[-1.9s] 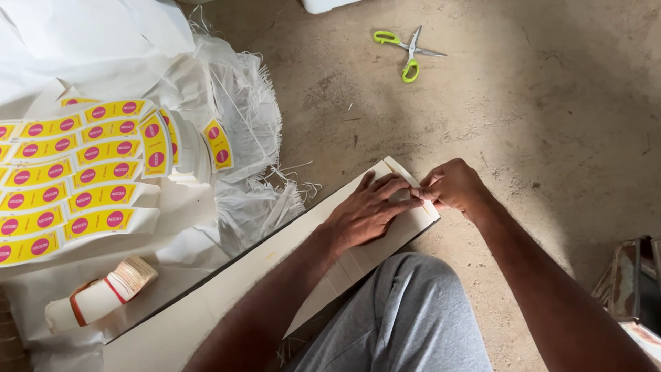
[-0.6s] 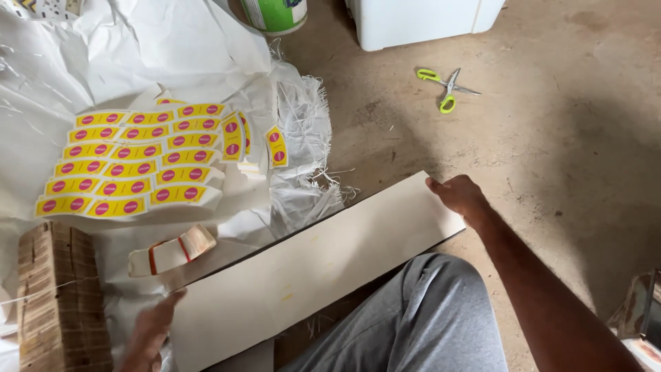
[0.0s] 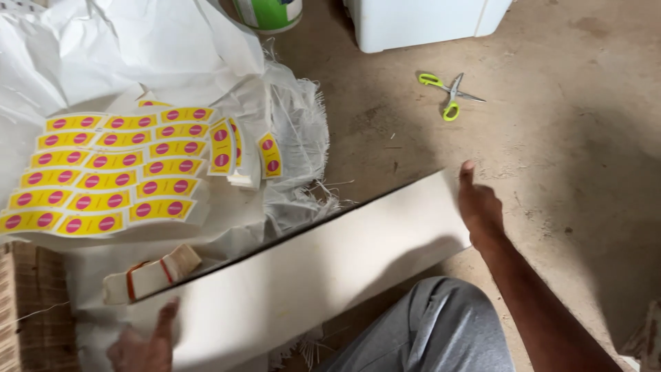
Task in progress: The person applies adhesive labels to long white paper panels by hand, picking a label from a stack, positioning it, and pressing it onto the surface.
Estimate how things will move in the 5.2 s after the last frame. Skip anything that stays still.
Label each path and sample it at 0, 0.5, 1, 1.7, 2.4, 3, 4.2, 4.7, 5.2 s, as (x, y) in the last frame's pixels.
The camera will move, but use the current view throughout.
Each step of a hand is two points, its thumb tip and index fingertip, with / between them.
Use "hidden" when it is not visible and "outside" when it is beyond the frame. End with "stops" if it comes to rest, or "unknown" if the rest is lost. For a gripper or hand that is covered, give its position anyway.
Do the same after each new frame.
long white paper-covered panel: (310, 274) (303, 239) (313, 274) (328, 287) (323, 298) stops
rubber-banded bundle of orange and white labels: (153, 275) (153, 275) (153, 275) (153, 275) (165, 289) (288, 269) (452, 221) (446, 216) (462, 200)
left hand: (182, 305)/(138, 324) (187, 280)/(135, 274) (196, 287)/(152, 294) (212, 302)/(163, 306) (165, 317)/(153, 269) (285, 284)/(286, 234) (322, 304)/(295, 251) stops
right hand: (464, 165)/(459, 207) (480, 164)/(467, 185) (465, 159)/(466, 191) (455, 175)/(462, 210) (468, 215)/(483, 204) (312, 291)/(290, 225) (457, 237)/(468, 203) (442, 231)/(445, 193) (460, 215)/(474, 188)

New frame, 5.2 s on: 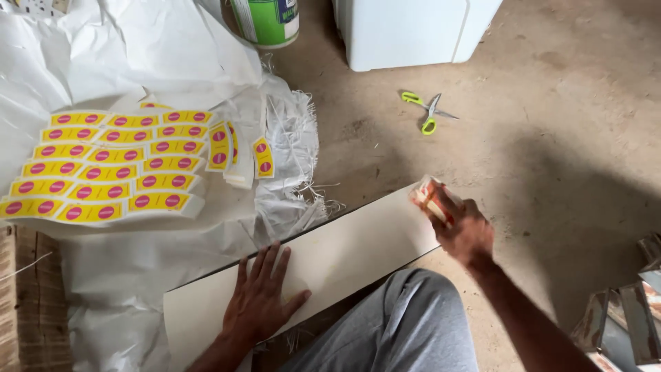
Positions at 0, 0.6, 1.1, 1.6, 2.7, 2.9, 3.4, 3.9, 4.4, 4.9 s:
rubber-banded bundle of orange and white labels: (436, 204) (403, 189) (371, 174) (313, 215) (170, 282) (151, 291) (170, 339) (118, 298) (128, 297) (128, 297)
left hand: (307, 297)/(284, 248) (306, 289)/(281, 244) (286, 299)/(259, 253) (213, 326)/(168, 282) (115, 268)/(113, 255) (100, 259)/(101, 249) (88, 248)/(88, 239) (37, 236)/(17, 223) (54, 226)/(31, 214) (59, 227)/(35, 216)
right hand: (435, 218)/(447, 195) (406, 203)/(405, 172) (366, 191)/(374, 147) (311, 227)/(303, 191) (183, 303)/(166, 262) (177, 322)/(150, 276) (199, 360)/(159, 315) (138, 313)/(101, 281) (222, 155)/(252, 144) (234, 156)/(252, 140)

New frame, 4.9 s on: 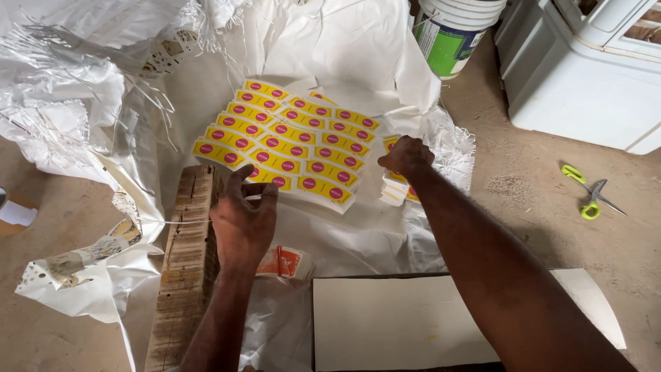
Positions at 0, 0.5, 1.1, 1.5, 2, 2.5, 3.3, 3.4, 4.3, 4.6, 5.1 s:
thin stack of yellow labels with white backs: (393, 155) (397, 154) (480, 215) outside outside outside outside outside outside outside outside
left hand: (271, 187)/(250, 169) (271, 189)/(249, 170) (329, 220)/(315, 200) outside/(559, 371) outside outside outside outside outside outside outside
right hand: (383, 165)/(400, 155) (386, 162)/(405, 158) (478, 206)/(469, 198) outside/(594, 347) outside outside outside outside outside outside outside

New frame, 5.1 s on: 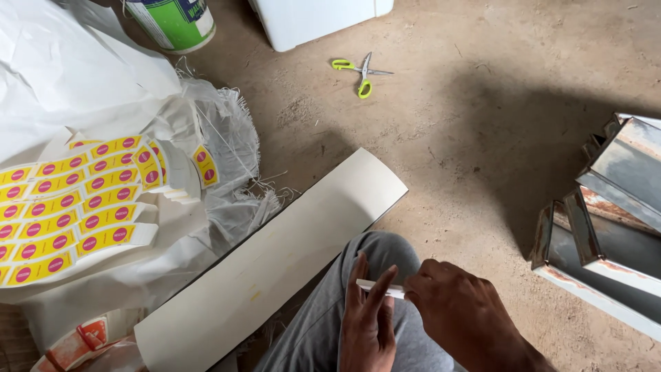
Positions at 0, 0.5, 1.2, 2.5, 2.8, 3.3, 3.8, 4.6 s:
thin stack of yellow labels with white backs: (398, 292) (450, 231) (417, 153) (387, 165) (387, 167) (383, 174) hidden hidden
thin stack of yellow labels with white backs: (148, 167) (148, 167) (148, 167) (148, 167) (148, 167) (148, 167) (148, 167) (169, 165)
left hand: (391, 297)/(397, 269) (354, 220)/(348, 197) (392, 190)/(399, 177) (384, 193)/(390, 166) (380, 195)/(386, 169) (373, 193)/(354, 166) (341, 231)/(327, 205) (339, 224)/(313, 191)
right hand: (411, 299)/(414, 294) (470, 241)/(473, 236) (428, 159)/(430, 157) (392, 168)/(392, 166) (392, 173)/(398, 176) (394, 191)/(404, 195) (271, 179)/(278, 179) (159, 160)/(161, 158)

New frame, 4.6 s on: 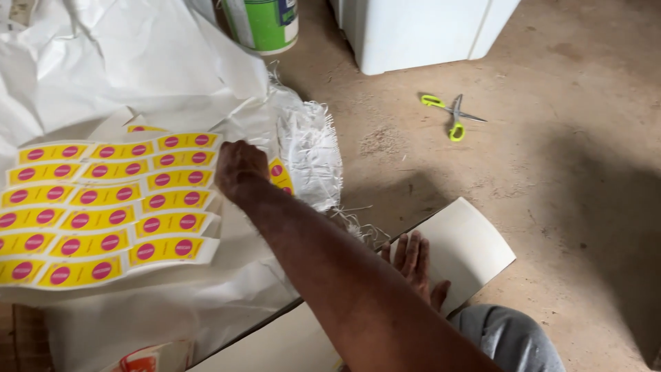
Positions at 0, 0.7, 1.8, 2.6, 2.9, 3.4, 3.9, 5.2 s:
thin stack of yellow labels with white backs: (236, 170) (290, 153) outside outside outside outside outside (630, 305)
left hand: (446, 284)/(418, 238) (427, 278)/(420, 241) outside/(561, 364) outside/(538, 345) outside/(559, 351) outside/(560, 356) outside/(562, 356) (517, 242)/(522, 225)
right hand: (228, 164)/(230, 161) (287, 155)/(291, 165) outside outside outside/(627, 371) outside outside/(625, 371) outside

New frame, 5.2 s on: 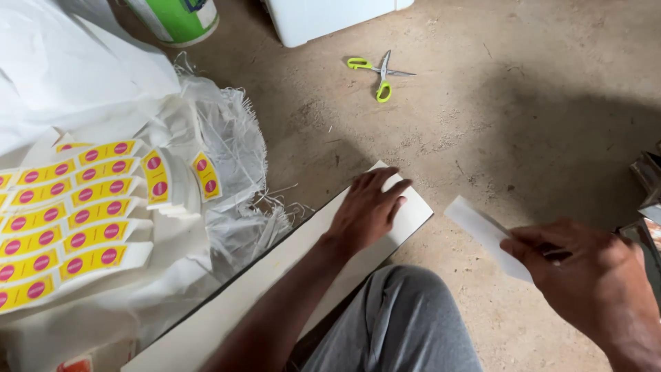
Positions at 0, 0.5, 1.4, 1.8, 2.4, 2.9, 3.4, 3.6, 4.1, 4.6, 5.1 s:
thin stack of yellow labels with white backs: (491, 240) (432, 172) (411, 177) (411, 180) (405, 185) (401, 187) (398, 189) (399, 191) (402, 189) (396, 191) hidden
left hand: (400, 197)/(405, 179) (397, 201)/(414, 193) (401, 213)/(410, 194) (404, 218)/(404, 188) (400, 221)/(401, 189) (395, 231)/(402, 188) (395, 225)/(397, 189) (396, 230)/(400, 192) (398, 245)/(405, 197) (379, 263)/(377, 215) (317, 265)/(293, 225)
right hand: (517, 252)/(522, 242) (445, 177)/(448, 171) (419, 177)/(424, 174) (418, 180)/(425, 175) (407, 187)/(413, 183) (406, 187)/(410, 190) (403, 190)/(403, 187) (404, 193)/(406, 191) (407, 193)/(409, 190) (412, 210)/(418, 211) (415, 207)/(430, 203)

